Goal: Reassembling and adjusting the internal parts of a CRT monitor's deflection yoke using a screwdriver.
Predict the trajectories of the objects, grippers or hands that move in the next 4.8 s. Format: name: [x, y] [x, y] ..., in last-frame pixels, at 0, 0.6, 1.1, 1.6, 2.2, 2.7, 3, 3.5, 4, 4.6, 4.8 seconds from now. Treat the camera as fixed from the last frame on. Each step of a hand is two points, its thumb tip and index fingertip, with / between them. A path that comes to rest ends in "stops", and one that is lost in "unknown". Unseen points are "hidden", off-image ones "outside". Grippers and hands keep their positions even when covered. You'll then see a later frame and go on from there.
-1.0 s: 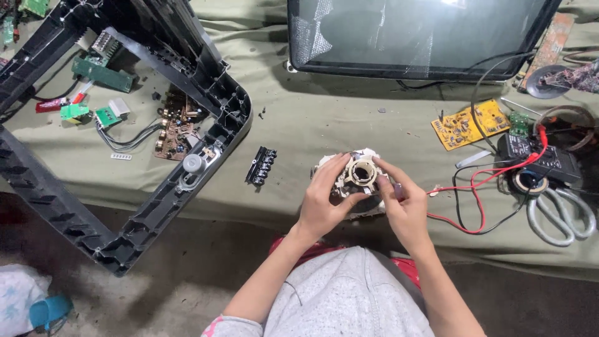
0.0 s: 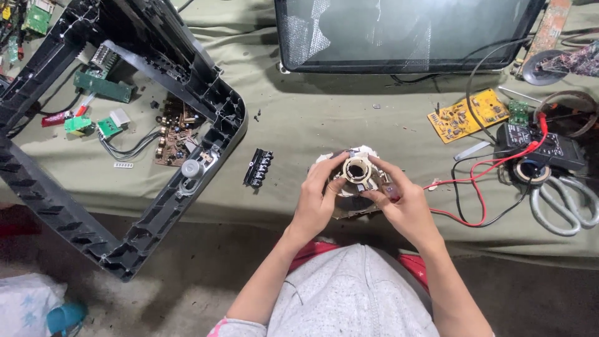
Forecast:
small purple-handled screwdriver: [390, 190] [390, 195] [392, 195] [387, 199] [381, 201] [377, 201] [378, 201] [382, 203] [387, 208] [405, 192] [401, 192]
left hand: [344, 176]/[347, 153] [361, 190]/[344, 156] [375, 186]/[346, 152] [368, 185]/[350, 153] [361, 191]/[354, 152] [353, 193]/[363, 154] [351, 194]/[365, 155] [355, 201]/[353, 142] [355, 219]/[361, 186] [360, 210]/[361, 170] [351, 211]/[351, 172]
right hand: [363, 193]/[369, 156] [364, 197]/[369, 152] [370, 194]/[373, 154] [373, 192]/[376, 161] [367, 190]/[372, 163] [366, 190]/[372, 169] [366, 189]/[371, 174] [365, 198]/[373, 168] [370, 214]/[382, 164] [392, 191]/[393, 197] [386, 191]/[383, 192]

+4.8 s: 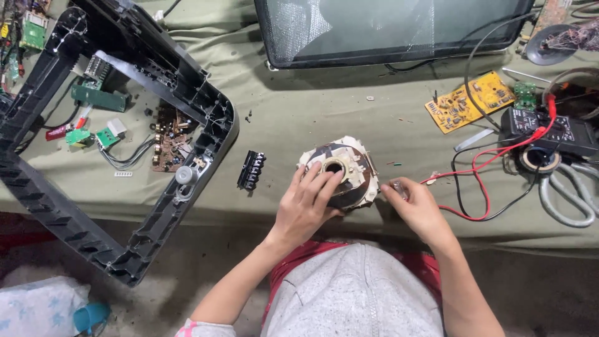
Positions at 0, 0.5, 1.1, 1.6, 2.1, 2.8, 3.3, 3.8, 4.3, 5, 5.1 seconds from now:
deflection yoke with copper coils: [340, 174] [300, 179] [272, 174] [331, 193] [329, 186] [251, 123] outside outside [214, 9] [213, 20] [213, 20]
small purple-handled screwdriver: [400, 188] [358, 212] [326, 161] [353, 163] [382, 166] [398, 160] [401, 161] [396, 162] [396, 156] stops
black plastic button strip: [251, 170] [251, 170] [251, 170] [251, 170] [251, 170] [251, 170] [251, 170] [251, 170] [251, 170] [268, 163] [271, 161]
left hand: [344, 213]/[341, 173] [318, 227]/[255, 185] [295, 207]/[229, 173] [327, 219]/[299, 178] [329, 213]/[296, 172] [223, 133]/[239, 112] outside [230, 6]/outside [219, 19]/outside [268, 176]/[270, 141] [271, 176]/[271, 140]
right hand: [383, 188]/[382, 188] [325, 212]/[327, 214] [309, 169]/[305, 140] [340, 187]/[338, 156] [368, 165]/[361, 160] [386, 163]/[372, 161] [390, 163]/[374, 160] [385, 163]/[371, 163] [385, 158]/[370, 158] [386, 161]/[374, 157] [387, 160]/[375, 156]

